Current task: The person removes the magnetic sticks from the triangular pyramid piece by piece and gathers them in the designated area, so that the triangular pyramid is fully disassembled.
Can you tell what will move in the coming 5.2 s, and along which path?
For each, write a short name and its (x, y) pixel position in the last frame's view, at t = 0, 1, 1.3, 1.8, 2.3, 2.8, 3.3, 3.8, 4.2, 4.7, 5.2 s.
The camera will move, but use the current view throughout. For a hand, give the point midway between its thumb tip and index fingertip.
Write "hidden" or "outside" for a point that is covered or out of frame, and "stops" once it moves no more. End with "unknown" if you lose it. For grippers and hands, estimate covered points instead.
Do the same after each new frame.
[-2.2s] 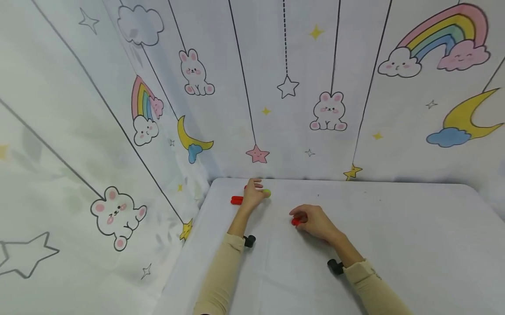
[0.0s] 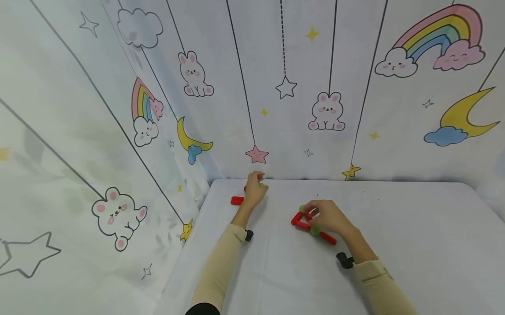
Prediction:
red magnetic stick: (303, 226) (303, 226) (304, 225) (303, 227) (302, 227) (282, 216) (255, 208) (239, 205) (237, 205) stops
red magnetic stick: (328, 238) (328, 238) (328, 238) (328, 238) (328, 238) (328, 238) (328, 238) (328, 238) (328, 238) (329, 240) (314, 243)
left hand: (267, 180) (299, 213) (301, 216) (302, 221) (301, 221) (280, 210) (252, 202) (235, 200) (233, 201) (231, 201) (229, 197)

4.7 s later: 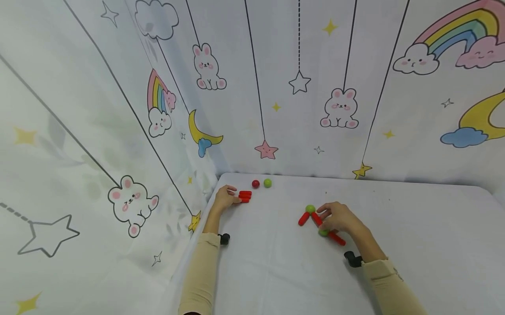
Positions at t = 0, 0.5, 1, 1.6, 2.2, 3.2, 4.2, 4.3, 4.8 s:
red magnetic stick: (337, 239) (322, 241) (314, 235) (314, 236) (314, 233) (315, 228) (313, 228) (312, 228) (288, 216)
left hand: (239, 195) (238, 192) (245, 189) (270, 195) (292, 206) (313, 223) (311, 222) (310, 222) (286, 211)

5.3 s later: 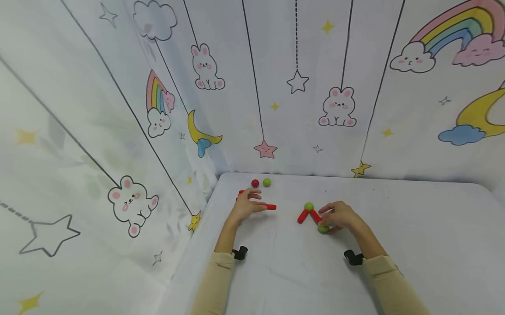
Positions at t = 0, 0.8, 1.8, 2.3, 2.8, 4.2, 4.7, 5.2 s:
red magnetic stick: (270, 207) (246, 204) (240, 204) stops
green magnetic ball: (323, 228) (323, 228) (323, 228) (322, 228) (324, 232) (321, 240) (309, 239) (294, 228)
red magnetic stick: (316, 216) (316, 216) (315, 216) (315, 216) (318, 219) (320, 229) (316, 230) (306, 226)
green magnetic ball: (309, 207) (309, 207) (308, 206) (308, 207) (312, 209) (319, 216) (318, 219) (318, 223)
left hand: (266, 200) (241, 198) (233, 199) (232, 197) (236, 192) (273, 202) (283, 208) (292, 219)
right hand: (322, 220) (322, 221) (321, 221) (321, 220) (320, 219) (314, 213) stops

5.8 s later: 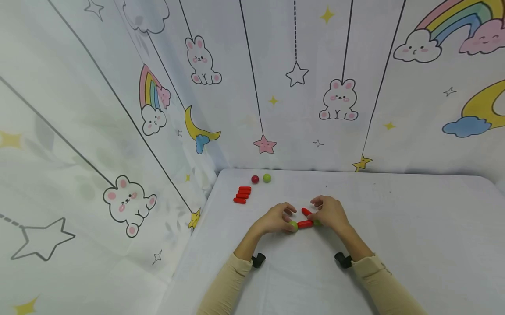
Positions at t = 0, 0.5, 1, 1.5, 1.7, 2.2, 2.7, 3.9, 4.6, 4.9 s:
green magnetic ball: (293, 227) (293, 225) (293, 225) (284, 217) (280, 210) (278, 200) (278, 186) (283, 179) stops
left hand: (297, 221) (297, 221) (296, 218) (287, 211) (281, 205) (279, 194) (279, 182) (284, 175) stops
right hand: (312, 211) (303, 217) (302, 217) (303, 218) (304, 218) (302, 219) (300, 219) (312, 209) (317, 213) (317, 217)

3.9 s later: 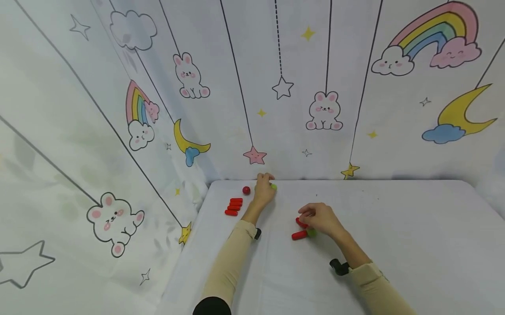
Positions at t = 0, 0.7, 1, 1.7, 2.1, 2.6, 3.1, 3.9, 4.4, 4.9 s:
red magnetic stick: (299, 235) (299, 235) (299, 235) (296, 233) (294, 232) (294, 231) (293, 230) (270, 218) (248, 215) (233, 217)
left hand: (275, 184) (274, 185) (272, 183) (271, 189) (284, 209) (293, 222) (290, 220) (267, 210) (244, 208) (229, 209)

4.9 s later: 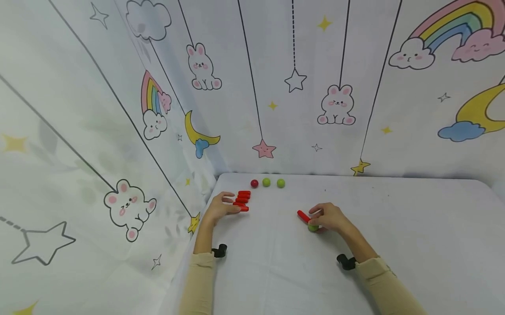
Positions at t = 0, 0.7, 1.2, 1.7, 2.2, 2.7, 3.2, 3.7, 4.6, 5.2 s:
red magnetic stick: (304, 217) (303, 217) (303, 218) (302, 219) (302, 220) (301, 220) (300, 222) (301, 223) (279, 207) (255, 204)
left hand: (238, 202) (234, 203) (234, 203) (239, 197) (257, 196) (283, 204) (299, 212) (301, 214) (277, 198) (252, 196)

